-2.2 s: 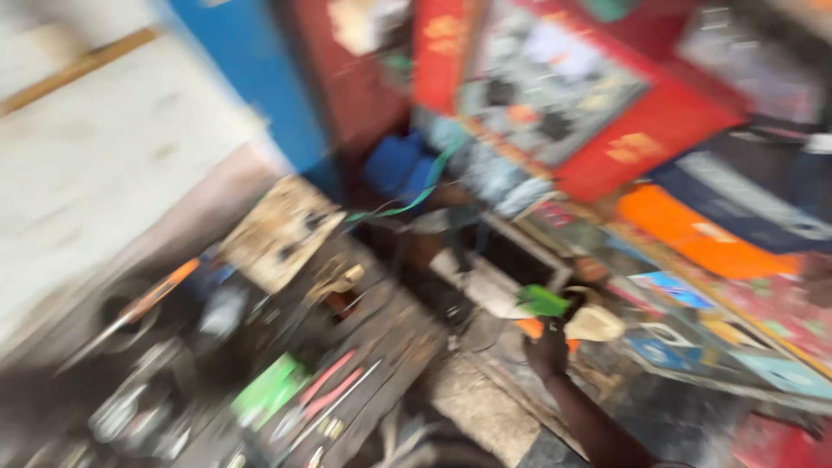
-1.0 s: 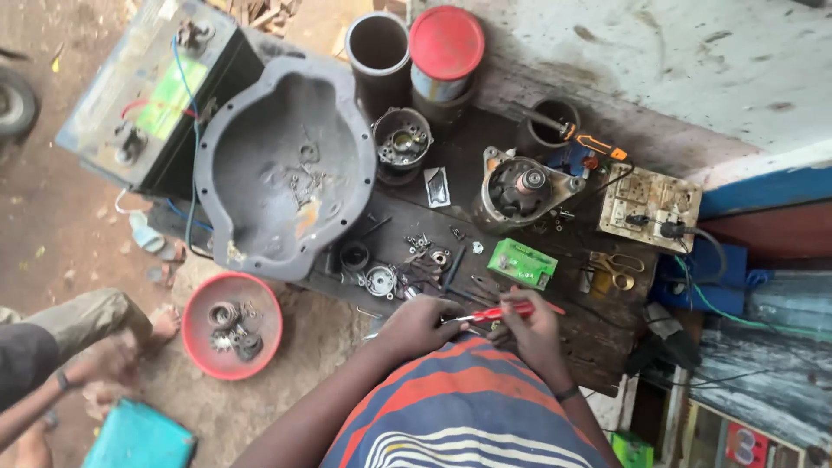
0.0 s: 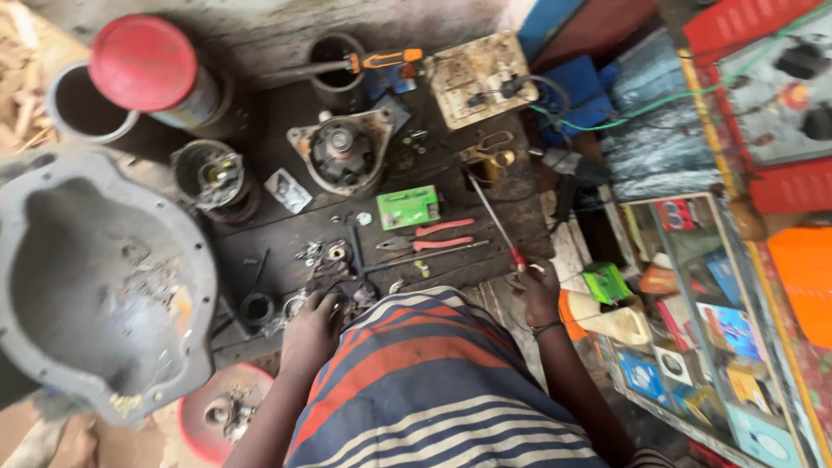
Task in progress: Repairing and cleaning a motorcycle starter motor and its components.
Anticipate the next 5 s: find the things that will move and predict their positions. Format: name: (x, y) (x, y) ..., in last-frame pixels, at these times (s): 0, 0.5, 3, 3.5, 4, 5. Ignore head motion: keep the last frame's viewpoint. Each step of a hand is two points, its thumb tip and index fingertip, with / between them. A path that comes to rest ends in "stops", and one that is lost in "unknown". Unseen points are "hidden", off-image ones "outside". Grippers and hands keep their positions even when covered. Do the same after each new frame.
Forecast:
green cardboard box: (408, 207) (408, 207) outside outside hidden hidden
left hand: (342, 314)/(337, 300) (332, 325)/(321, 320) unknown
right hand: (519, 267)/(527, 261) (509, 268)/(528, 265) outside outside (559, 349)/(564, 327) (342, 321)/(347, 295)

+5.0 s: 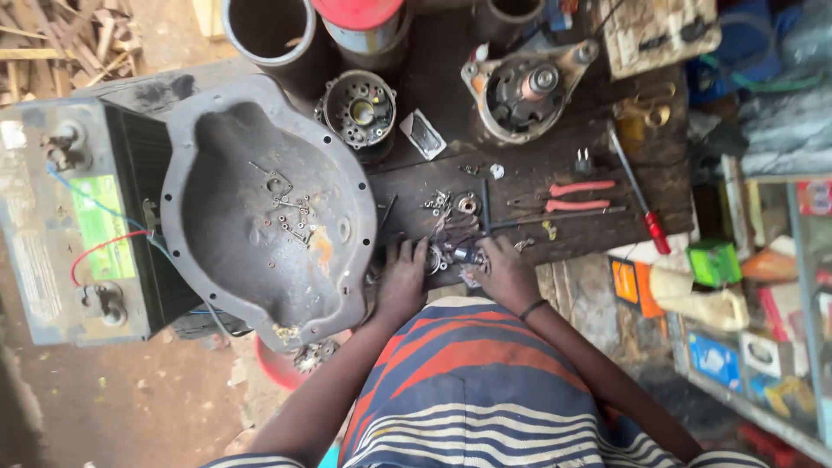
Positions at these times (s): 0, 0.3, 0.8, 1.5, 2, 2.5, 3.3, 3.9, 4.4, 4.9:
small blue and silver motor armature: (465, 255) (473, 254) (484, 245) (478, 236) (458, 225) (403, 209) (362, 369) (343, 445) outside (323, 431)
dirty grey rag: (468, 270) (468, 270) (468, 270) (479, 256) (478, 255) (460, 242) stops
tool drawer with metal handle: hidden hidden hidden hidden hidden hidden (426, 280) (426, 312) stops
left hand: (421, 285)/(422, 237) (457, 273)/(446, 240) (465, 268)/(474, 241) (467, 259)/(464, 232) (468, 235)/(458, 209) (389, 208)/(402, 216) outside (344, 443)/(350, 446) outside (323, 439)/(325, 429)
right hand: (472, 269)/(481, 245) (489, 266)/(491, 250) (492, 266)/(493, 242) (491, 265)/(502, 247) (482, 283)/(502, 266) (444, 300)/(443, 292) (436, 316)/(440, 312) (452, 388)/(452, 387) (445, 355)/(462, 340) (457, 353)/(457, 348)

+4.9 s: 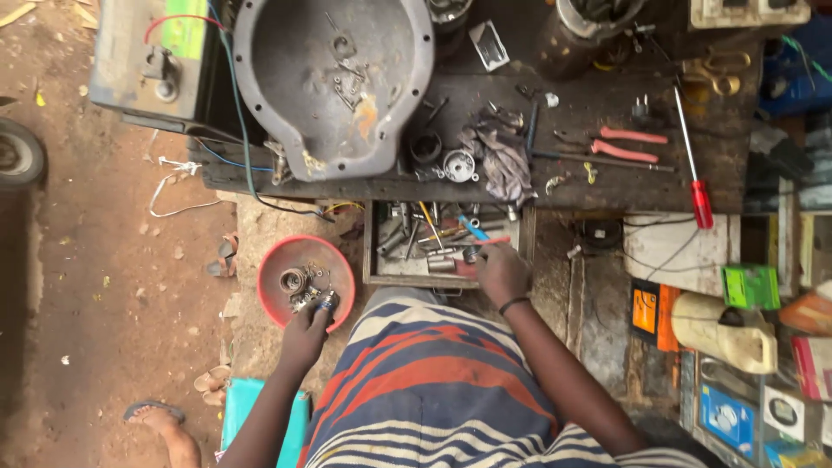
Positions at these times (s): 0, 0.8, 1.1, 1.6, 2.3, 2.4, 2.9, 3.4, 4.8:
small blue and silver motor armature: (325, 304) (322, 290) (358, 279) (443, 228) (526, 233) (530, 225) (514, 189) (479, 199) (477, 205)
small piece of sandpaper: hidden hidden hidden hidden (570, 229) (580, 221) (548, 178) (516, 191) (504, 181)
left hand: (324, 309)/(326, 307) (321, 298)/(323, 301) (362, 280)/(364, 274) (449, 247)/(454, 220) (543, 254)/(544, 216) (552, 247)/(550, 209) (529, 214)/(517, 179) (494, 214)/(498, 200) (485, 191)/(485, 206)
right hand: (477, 256)/(478, 253) (446, 222)/(446, 220) (451, 215)/(447, 218) (458, 216)/(457, 209) (591, 238)/(597, 232) (598, 235)/(600, 232) (564, 200)/(557, 177) (528, 201)/(527, 176) (519, 192)/(514, 175)

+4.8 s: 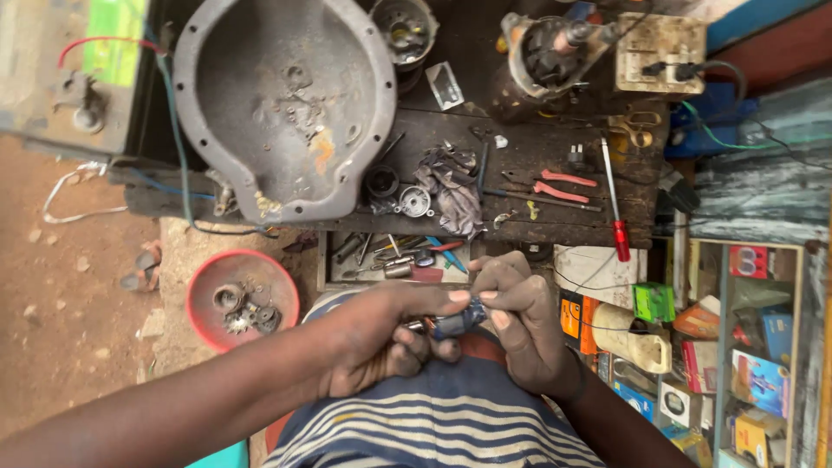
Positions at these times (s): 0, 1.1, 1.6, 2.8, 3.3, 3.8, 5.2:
small blue and silver motor armature: (455, 320) (445, 291) (437, 278) (411, 172) (481, 218) (530, 232) (514, 238)
small piece of sandpaper: (481, 300) (467, 267) (476, 258) (442, 170) (499, 200) (555, 211) (538, 215)
left hand: (465, 311)/(461, 313) (465, 314)/(451, 288) (458, 299)/(440, 280) (428, 182)/(416, 185) (485, 204)/(477, 199) (552, 254)/(539, 218) (524, 225)/(504, 233)
right hand: (495, 311)/(491, 297) (484, 286)/(479, 275) (503, 260)/(496, 241) (455, 180)/(453, 163) (517, 197)/(510, 191) (573, 227)/(569, 211) (552, 217)/(545, 209)

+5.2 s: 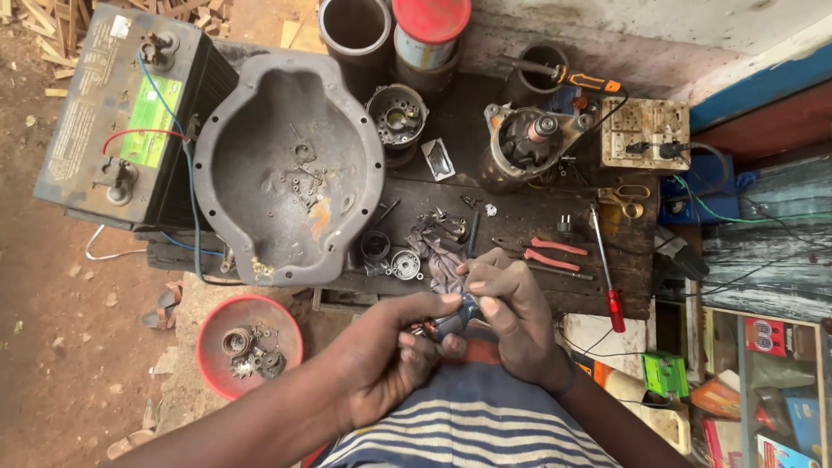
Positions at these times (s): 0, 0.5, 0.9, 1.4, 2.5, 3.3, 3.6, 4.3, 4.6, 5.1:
small blue and silver motor armature: (452, 319) (454, 315) (442, 315) (443, 315) (452, 299) (450, 300) (448, 319) (459, 305) stops
small piece of sandpaper: (473, 299) (472, 301) (466, 293) (462, 293) (472, 283) (472, 285) (471, 299) (507, 292) (489, 298) (479, 290)
left hand: (458, 308)/(450, 311) (450, 306)/(444, 313) (444, 297)/(436, 309) (455, 316)/(442, 292) (461, 308)/(445, 274) (458, 306)/(460, 295) (424, 305)/(428, 320) (470, 313)/(472, 303) (474, 321)/(472, 305) (445, 312)/(444, 303)
right hand: (485, 302)/(480, 294) (482, 303)/(474, 297) (479, 299)/(472, 291) (472, 297)/(466, 287) (484, 288)/(479, 281) (484, 291)/(478, 282) (480, 303)/(475, 294) (528, 296)/(522, 280) (507, 309)/(506, 294) (494, 292)/(489, 283)

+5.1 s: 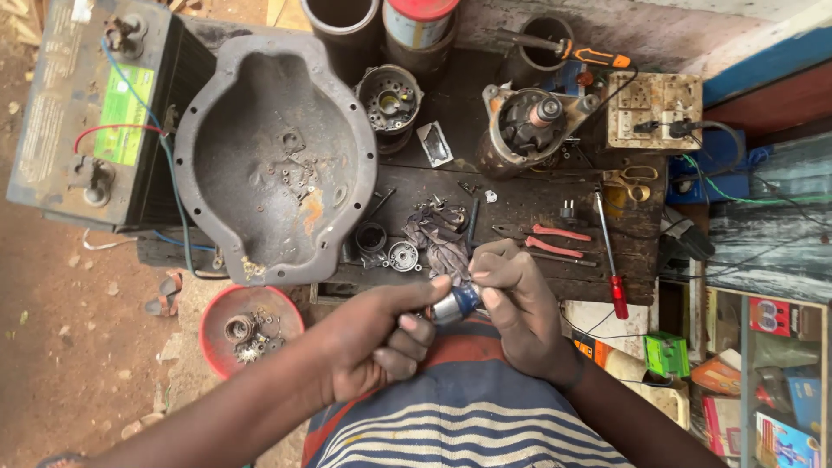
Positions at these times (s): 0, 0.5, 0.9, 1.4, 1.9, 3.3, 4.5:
small blue and silver motor armature: (452, 306) (452, 303) (455, 294) (462, 308) (443, 291) (430, 300) (429, 265)
small piece of sandpaper: (477, 287) (476, 284) (474, 285) (483, 298) (467, 281) (458, 287) (461, 262)
left hand: (441, 311)/(441, 298) (459, 309)/(456, 289) (447, 292)/(442, 290) (450, 309)/(441, 311) (455, 293)/(450, 288) (449, 322)/(434, 285) (425, 301)/(404, 254)
right hand: (492, 289)/(488, 279) (483, 292)/(481, 283) (485, 287)/(478, 282) (493, 299)/(488, 293) (477, 283)/(469, 276) (470, 289)/(463, 288) (472, 256)/(463, 255)

